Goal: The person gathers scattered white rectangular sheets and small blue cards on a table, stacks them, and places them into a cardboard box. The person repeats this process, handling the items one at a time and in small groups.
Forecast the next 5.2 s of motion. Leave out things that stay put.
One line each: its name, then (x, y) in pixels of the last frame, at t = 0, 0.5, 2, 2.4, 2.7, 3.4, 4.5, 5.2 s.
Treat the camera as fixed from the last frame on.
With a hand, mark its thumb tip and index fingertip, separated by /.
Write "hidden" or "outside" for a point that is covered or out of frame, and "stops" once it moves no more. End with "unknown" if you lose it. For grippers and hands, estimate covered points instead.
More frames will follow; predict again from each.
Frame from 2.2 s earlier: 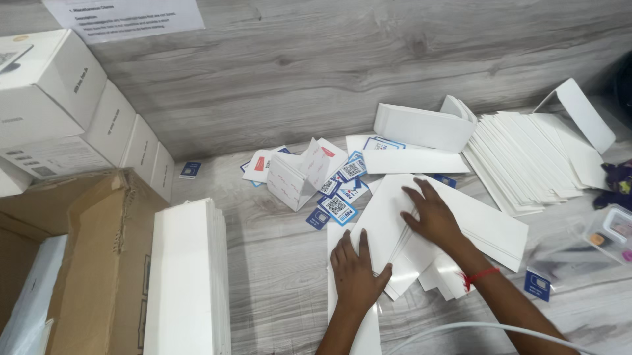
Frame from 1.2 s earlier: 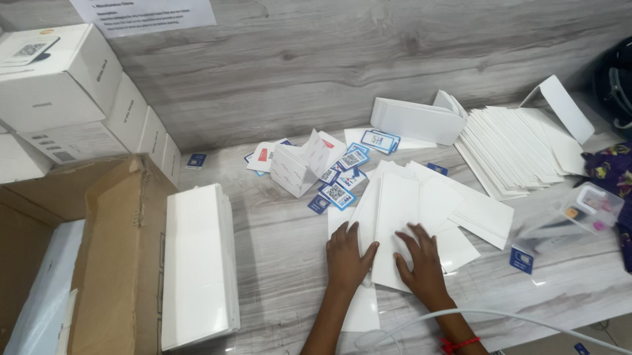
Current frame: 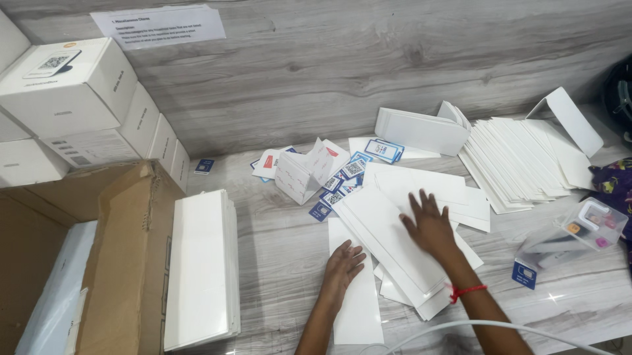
first bunch of white sheets: (397, 240) (364, 250) (370, 266) (310, 227) (235, 258) (219, 268) (215, 271) (193, 264)
loose pile of white sheets: (434, 200) (423, 212) stops
left hand: (349, 249)/(348, 243) (343, 247)/(351, 246) (354, 288)/(348, 273) (305, 264)/(308, 251) (300, 257)/(317, 251) (260, 264)/(255, 253) (257, 268)/(259, 249) outside/(231, 351)
right hand: (402, 217)/(413, 194) (361, 270)/(368, 245) (368, 293)/(370, 272) (323, 266)/(322, 244) (245, 288)/(247, 261) (235, 195)/(235, 187) outside/(188, 318) (212, 345)/(172, 306)

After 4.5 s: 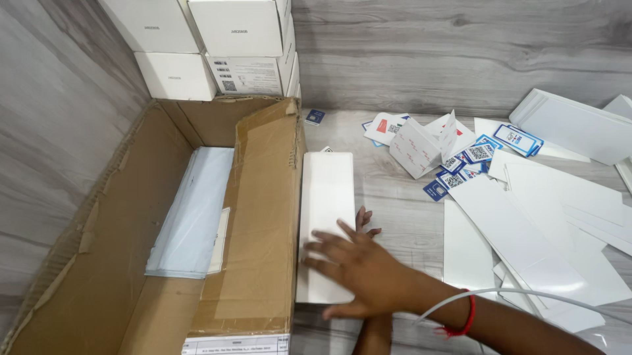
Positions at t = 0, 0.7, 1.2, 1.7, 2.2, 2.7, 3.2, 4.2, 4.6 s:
first bunch of white sheets: (327, 225) (322, 213) (326, 210) (322, 209) (323, 215) stops
second bunch of white sheets: (513, 237) (513, 237) (513, 237) (513, 237) (502, 243) (468, 263) (465, 263) (453, 243) (457, 245)
left hand: (369, 233)/(365, 215) (359, 319)/(338, 303) (366, 282)/(337, 261) (352, 282)/(333, 262) (452, 275)/(436, 256) (459, 267)/(444, 257) (458, 259)/(437, 245) (445, 261)/(434, 240) (448, 259)/(428, 229)
right hand: (328, 311)/(313, 262) (330, 293)/(302, 246) (355, 176)/(349, 162) (358, 203)/(359, 179) (494, 266)/(516, 239) (487, 269)/(513, 243) (483, 279)/(488, 262) (461, 268)/(488, 245) (472, 269)/(491, 249)

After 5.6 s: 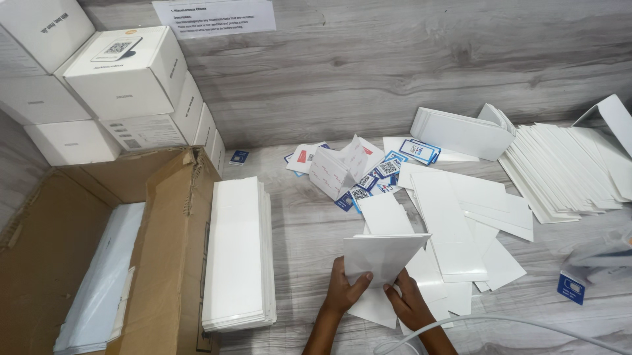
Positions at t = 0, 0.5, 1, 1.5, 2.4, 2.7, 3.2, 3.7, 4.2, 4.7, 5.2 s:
second bunch of white sheets: (381, 258) (361, 227) (241, 247) (234, 250) stops
third bunch of white sheets: (387, 217) (387, 217) (387, 217) (387, 217) (376, 272) (373, 276) (361, 269) (369, 273) (373, 240) (381, 230) (399, 250)
left hand: (372, 272)/(371, 265) (319, 238)/(338, 240) (328, 239)/(342, 239) (339, 239)/(342, 234) (352, 247)/(342, 236) (362, 258)/(350, 241) (357, 256)/(346, 241) (373, 269)/(359, 242) (379, 270)/(365, 244) (378, 276)/(368, 246) (374, 287)/(368, 255)
right hand: (386, 286)/(384, 264) (377, 268)/(379, 241) (261, 275)/(267, 241) (304, 263)/(304, 235) (376, 292)/(391, 264) (374, 296)/(387, 264) (376, 292)/(390, 263) (386, 292)/(389, 263) (391, 289)/(403, 265) (397, 282)/(406, 265) (389, 289)/(397, 270)

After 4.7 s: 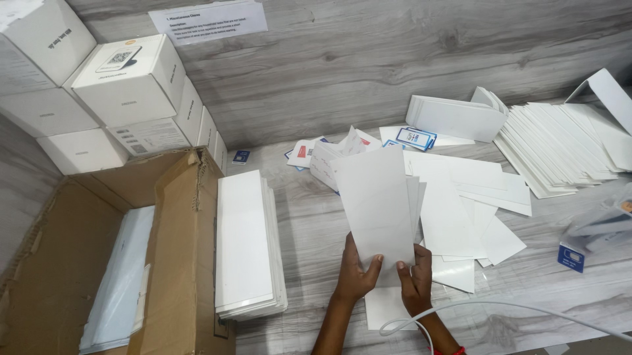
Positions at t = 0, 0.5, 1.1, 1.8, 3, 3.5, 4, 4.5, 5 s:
third bunch of white sheets: (380, 212) (398, 229) (392, 218) (259, 238) (238, 240) (238, 242) (240, 238) (240, 239) (247, 241)
left hand: (380, 256)/(369, 229) (377, 267)/(369, 236) (372, 257)/(373, 234) (354, 232)/(357, 229) (310, 302)/(280, 289) (303, 294)/(283, 288) (296, 294)/(286, 288) stops
right hand: (400, 261)/(407, 245) (393, 270)/(400, 251) (394, 262)/(392, 243) (283, 260)/(280, 236) (221, 183)/(236, 179) (221, 192)/(239, 183) (236, 159)/(238, 169) (239, 161)/(248, 177) (269, 168)/(268, 173)

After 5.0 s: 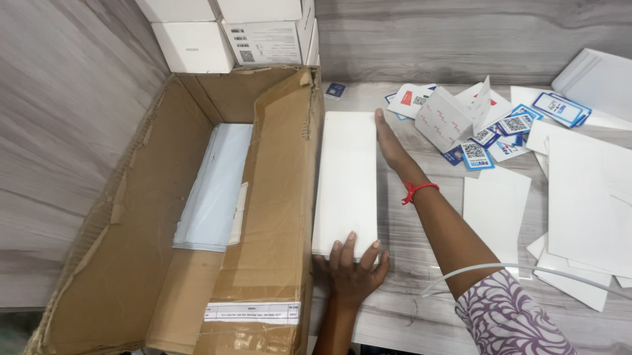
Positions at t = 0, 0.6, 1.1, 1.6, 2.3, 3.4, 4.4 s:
few loose white sheets: (494, 222) (494, 222) (495, 248) (540, 228) (560, 242) stops
loose pile of white sheets: (590, 202) (588, 215) (576, 210) (602, 214) outside stops
bunch of small blue Paytm cards: (499, 138) (499, 138) (499, 138) (499, 138) (490, 143) (477, 144) (462, 157)
left hand: (386, 250)/(376, 243) (408, 273)/(401, 261) (504, 259)/(485, 221) (580, 260)/(550, 218) (503, 210)/(478, 181) (506, 205)/(477, 170) (504, 202)/(474, 167)
right hand: (378, 110)/(366, 116) (547, 211)/(542, 198) (576, 230)/(594, 217) (575, 229)/(589, 217) (483, 156)/(503, 130) (504, 120)/(530, 99) (481, 152)/(486, 142)

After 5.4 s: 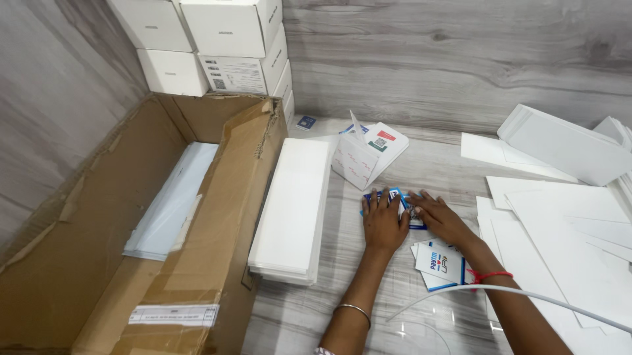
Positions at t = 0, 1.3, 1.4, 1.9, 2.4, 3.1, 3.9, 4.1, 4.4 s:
bunch of small blue Paytm cards: (415, 232) (432, 263) (431, 266) (432, 270) (431, 266) (432, 270) (429, 266) stops
left hand: (409, 211)/(397, 194) (437, 303)/(424, 251) (433, 311)/(423, 253) (433, 313)/(440, 254) (428, 325)/(430, 247) (437, 310)/(432, 249) (429, 303)/(427, 242) (421, 291)/(417, 236) (425, 295)/(427, 242)
right hand: (415, 210)/(407, 197) (435, 270)/(449, 241) (437, 281)/(453, 250) (424, 298)/(437, 249) (425, 298)/(439, 245) (428, 317)/(427, 258) (426, 286)/(430, 251) (431, 318)/(440, 259) (434, 296)/(442, 249)

